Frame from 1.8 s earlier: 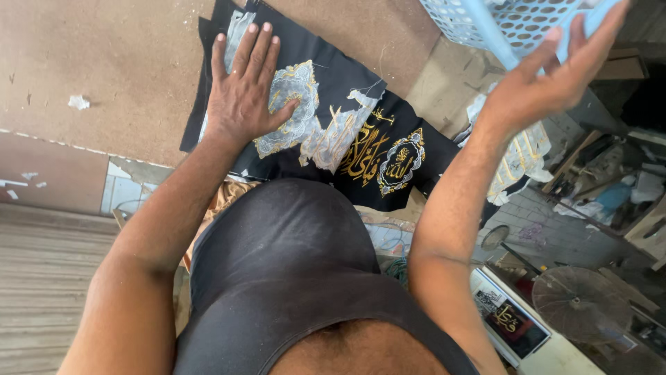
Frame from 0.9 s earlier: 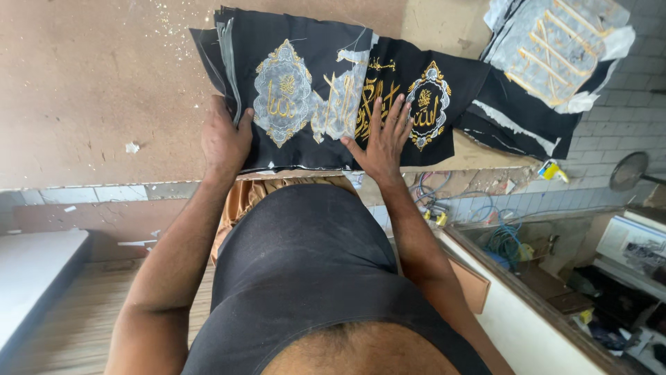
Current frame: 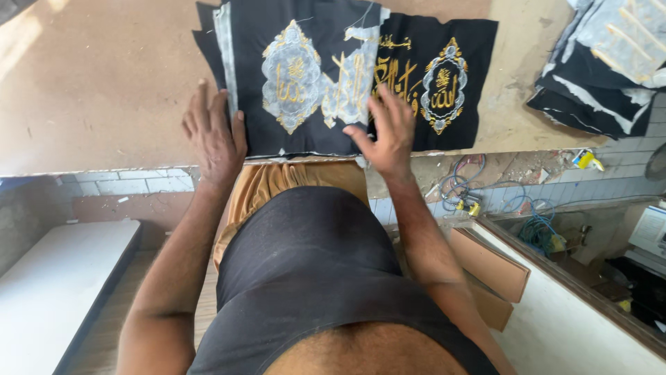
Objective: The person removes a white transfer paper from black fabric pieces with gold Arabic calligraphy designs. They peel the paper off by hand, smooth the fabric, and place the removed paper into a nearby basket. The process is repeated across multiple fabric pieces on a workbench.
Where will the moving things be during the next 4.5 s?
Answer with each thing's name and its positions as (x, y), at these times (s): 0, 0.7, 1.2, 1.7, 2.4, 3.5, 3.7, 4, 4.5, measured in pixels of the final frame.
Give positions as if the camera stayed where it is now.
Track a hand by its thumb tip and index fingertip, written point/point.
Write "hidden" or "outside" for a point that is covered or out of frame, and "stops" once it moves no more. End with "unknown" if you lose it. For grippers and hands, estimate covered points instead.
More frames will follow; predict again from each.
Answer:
stack of black fabric pieces with gold calligraphy: (349, 83) (331, 90) (352, 90) (352, 89) (361, 82) stops
torn strip of white transfer paper: hidden hidden hidden hidden hidden (286, 139) (288, 98) (287, 126) (348, 101)
left hand: (238, 115)/(220, 95) (221, 149)/(213, 127) (266, 144)/(264, 123) (277, 145)/(277, 118) (258, 157)/(249, 138) (265, 167)/(259, 149) (267, 166)/(262, 148) (275, 152)/(268, 142) (308, 141)/(287, 99)
right hand: (346, 130)/(369, 99) (268, 159)/(272, 151) (436, 120)/(435, 122) (463, 147)/(459, 143) (277, 152)/(277, 141) (268, 132)/(273, 131) (295, 98)/(299, 100) (279, 140)/(300, 112) (369, 96)/(365, 88)

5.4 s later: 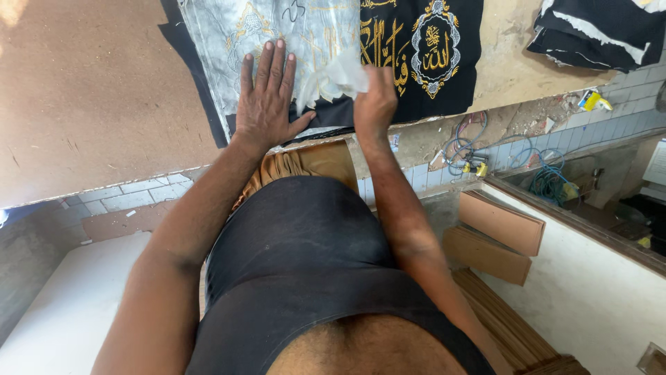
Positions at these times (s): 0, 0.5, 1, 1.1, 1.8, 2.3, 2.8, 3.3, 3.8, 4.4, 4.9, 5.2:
torn strip of white transfer paper: (341, 75) (342, 80) (362, 108) (368, 114) outside hidden hidden hidden hidden hidden hidden hidden
small white transfer paper scrap: hidden hidden hidden hidden hidden hidden (258, 38) outside (258, 28) (259, 1) outside outside
left hand: (313, 113)/(290, 52) (329, 97)/(321, 42) (337, 91)/(327, 35) (342, 87)/(331, 32) (310, 90)/(285, 72) (300, 93)/(283, 82) (302, 105)/(287, 91) (298, 110)/(288, 96) stops
right hand: (369, 83)/(367, 66) (364, 95)/(362, 81) (387, 129)/(387, 122) (398, 130)/(397, 118) outside (265, 65)/(271, 41) (262, 37)/(267, 40) outside (263, 41)/(278, 42) (268, 13)/outside outside outside

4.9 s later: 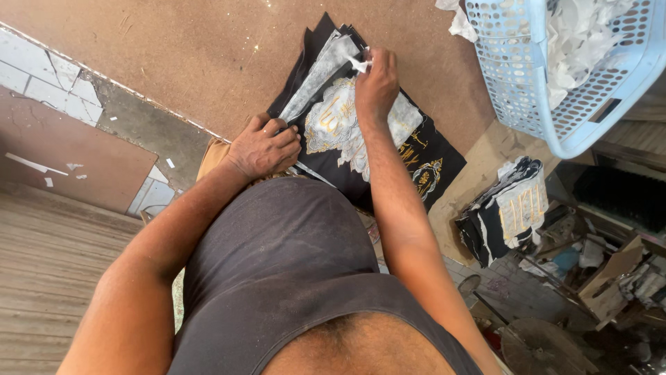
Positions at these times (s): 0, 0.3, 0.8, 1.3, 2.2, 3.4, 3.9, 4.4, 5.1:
small white transfer paper scrap: (359, 65) (447, 67) hidden hidden hidden hidden hidden hidden hidden
crumpled white transfer paper scrap: hidden hidden (391, 90) (375, 80) (427, 101) (416, 121) (450, 124) hidden hidden
left hand: (295, 156)/(295, 143) (297, 156)/(293, 145) (372, 117)/(365, 59) (372, 112)/(366, 50) (380, 113)/(368, 46) (383, 118)/(363, 46) (379, 120)/(364, 45) (377, 117)/(370, 51) (371, 121)/(366, 50)
right hand: (365, 65)/(369, 54) (458, 59)/(460, 67) (386, 96)/(397, 93) (377, 94)/(386, 72) (439, 100)/(446, 88) (426, 122)/(433, 106) (456, 127)/(460, 122) unknown

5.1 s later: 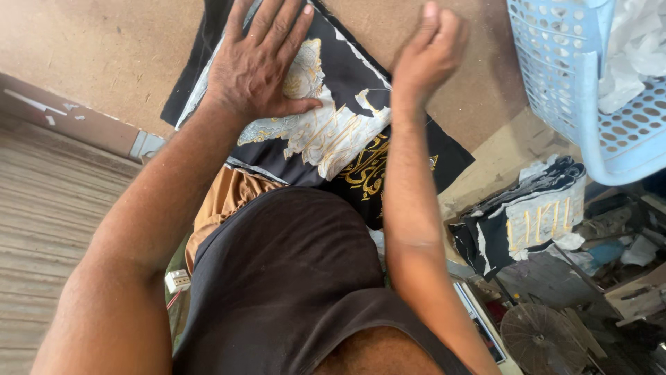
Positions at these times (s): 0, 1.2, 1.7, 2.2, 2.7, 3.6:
right hand: outside/(422, 7) (369, 34)/(372, 38) (369, 57)/(382, 59) (373, 59)/(386, 57) (404, 83)/(411, 93) (383, 111)/(398, 96)

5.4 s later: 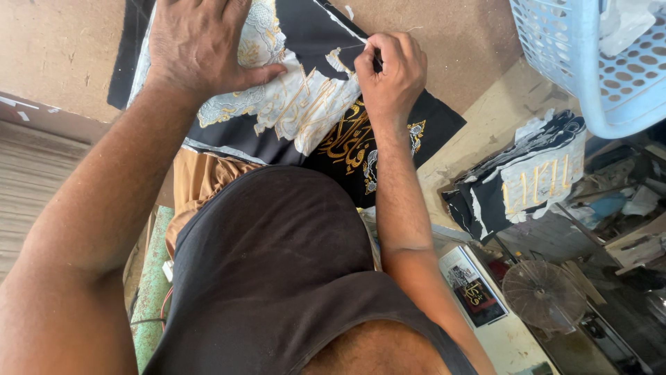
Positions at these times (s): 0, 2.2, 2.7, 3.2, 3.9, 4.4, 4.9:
stack of black fabric pieces with gold calligraphy: (289, 83) (289, 83) (304, 93) (294, 91) (289, 116) (291, 130) (303, 105)
right hand: (373, 48)/(373, 46) (310, 89)/(356, 48) (381, 142)/(419, 130) (358, 170)/(394, 159) (183, 135)/(192, 130) (191, 141)/(214, 118) (389, 173)/(387, 169)

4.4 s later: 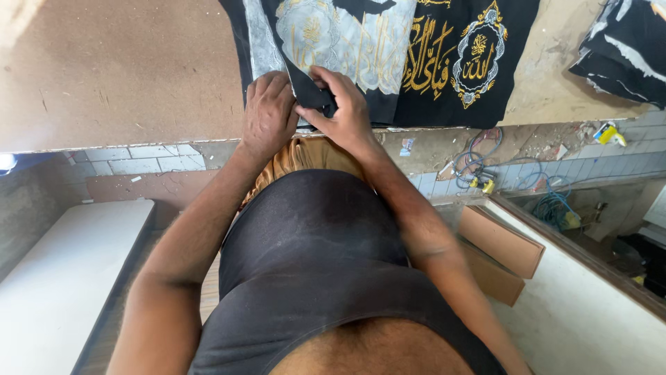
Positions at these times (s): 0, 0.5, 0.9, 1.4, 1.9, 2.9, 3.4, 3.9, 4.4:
white transfer paper sheet: (262, 44) (262, 44) (262, 44) (262, 44) (311, 70) (315, 65) (308, 63) (318, 64) (332, 52)
left hand: (297, 101)/(297, 83) (305, 104)/(309, 75) (298, 104)/(301, 76) (238, 110)/(242, 85) (265, 116)/(251, 111) (270, 109)/(268, 120) (272, 110)/(269, 126) (301, 120)/(291, 114) (314, 114)/(305, 85)
right hand: (310, 108)/(320, 79) (512, 83)/(508, 82) (506, 91)/(537, 96) (291, 118)/(292, 98) (291, 105)/(296, 102) (264, 105)/(269, 94) (305, 46)/(312, 47) (305, 111)/(320, 87) (375, 39)/(377, 38)

